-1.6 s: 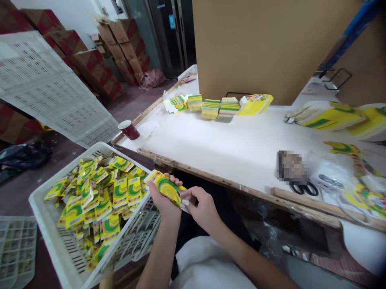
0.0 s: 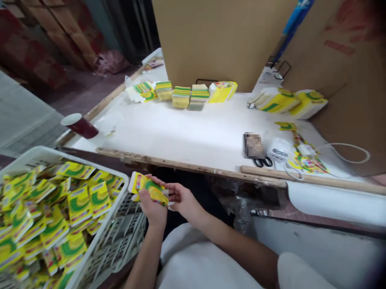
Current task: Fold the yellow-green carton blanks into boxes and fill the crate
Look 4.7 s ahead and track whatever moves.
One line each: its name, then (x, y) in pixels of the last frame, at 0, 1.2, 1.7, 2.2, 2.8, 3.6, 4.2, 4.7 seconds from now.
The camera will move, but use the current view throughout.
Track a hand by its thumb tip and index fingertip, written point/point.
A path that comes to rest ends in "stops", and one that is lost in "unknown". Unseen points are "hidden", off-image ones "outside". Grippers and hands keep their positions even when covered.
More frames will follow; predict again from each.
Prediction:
yellow-green carton box: (150, 189) (159, 200) (161, 201) (163, 196) (157, 198) (155, 199) (155, 193) (151, 193)
right hand: (165, 210)/(164, 188) (183, 180)/(187, 177) (182, 183)/(188, 175) (185, 177)/(181, 177) (172, 197)/(177, 171) (173, 209)/(166, 197) (167, 204)/(165, 186) (162, 200)/(161, 180)

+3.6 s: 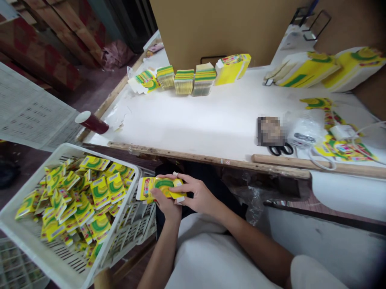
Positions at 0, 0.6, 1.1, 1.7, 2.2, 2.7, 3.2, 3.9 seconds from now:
yellow-green carton box: (160, 189) (161, 183) (157, 183) (85, 236) stops
white plastic crate of yellow boxes: (72, 207) (72, 207) (72, 207) (72, 207) (72, 201) (63, 192) (71, 192) (71, 193)
left hand: (153, 188)/(165, 178) (147, 184)/(162, 175) (141, 182)/(155, 173) (119, 196)/(103, 201) (126, 191)/(124, 195) (118, 189)/(116, 195) (131, 196)/(131, 201) (133, 193)/(131, 198)
right hand: (175, 200)/(168, 189) (170, 194)/(168, 178) (165, 191)/(164, 171) (178, 181)/(174, 173) (195, 158)/(191, 154) (195, 155)/(192, 153) (191, 152)/(190, 149) (189, 152)/(188, 149)

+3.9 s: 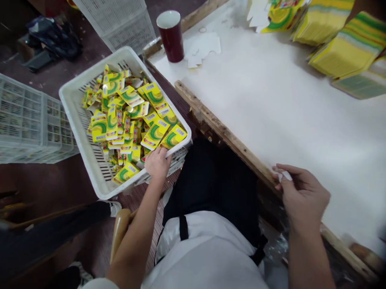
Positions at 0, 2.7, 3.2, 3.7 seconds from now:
white plastic crate of yellow boxes: (125, 122) (122, 85) (110, 86) (98, 88)
left hand: (171, 152)/(166, 155) (145, 96)/(137, 100) (147, 95)/(139, 98) (147, 98)/(140, 99)
right hand: (280, 173)/(278, 166) (274, 172)/(275, 167) (273, 170)/(276, 165) (230, 167)/(224, 155)

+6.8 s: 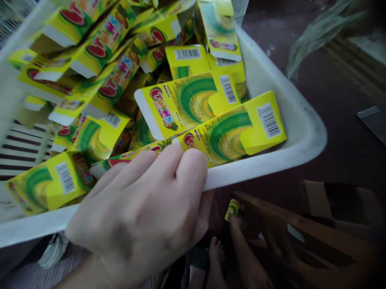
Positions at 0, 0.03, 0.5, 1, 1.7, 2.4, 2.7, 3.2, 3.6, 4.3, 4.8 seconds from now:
white plastic crate of yellow boxes: (145, 112) (142, 110) (76, 81) hidden (27, 71) (73, 71) (62, 89) (37, 54) (1, 24) (73, 53) (113, 69)
small bunch of yellow-green cartons: (232, 210) (232, 210) (224, 215) hidden hidden hidden hidden hidden hidden hidden hidden
left hand: (199, 180)/(190, 189) (200, 179)/(190, 189) (198, 172)/(188, 178) unknown
right hand: (231, 209)/(232, 213) (230, 209)/(232, 213) (223, 217)/(224, 220) unknown

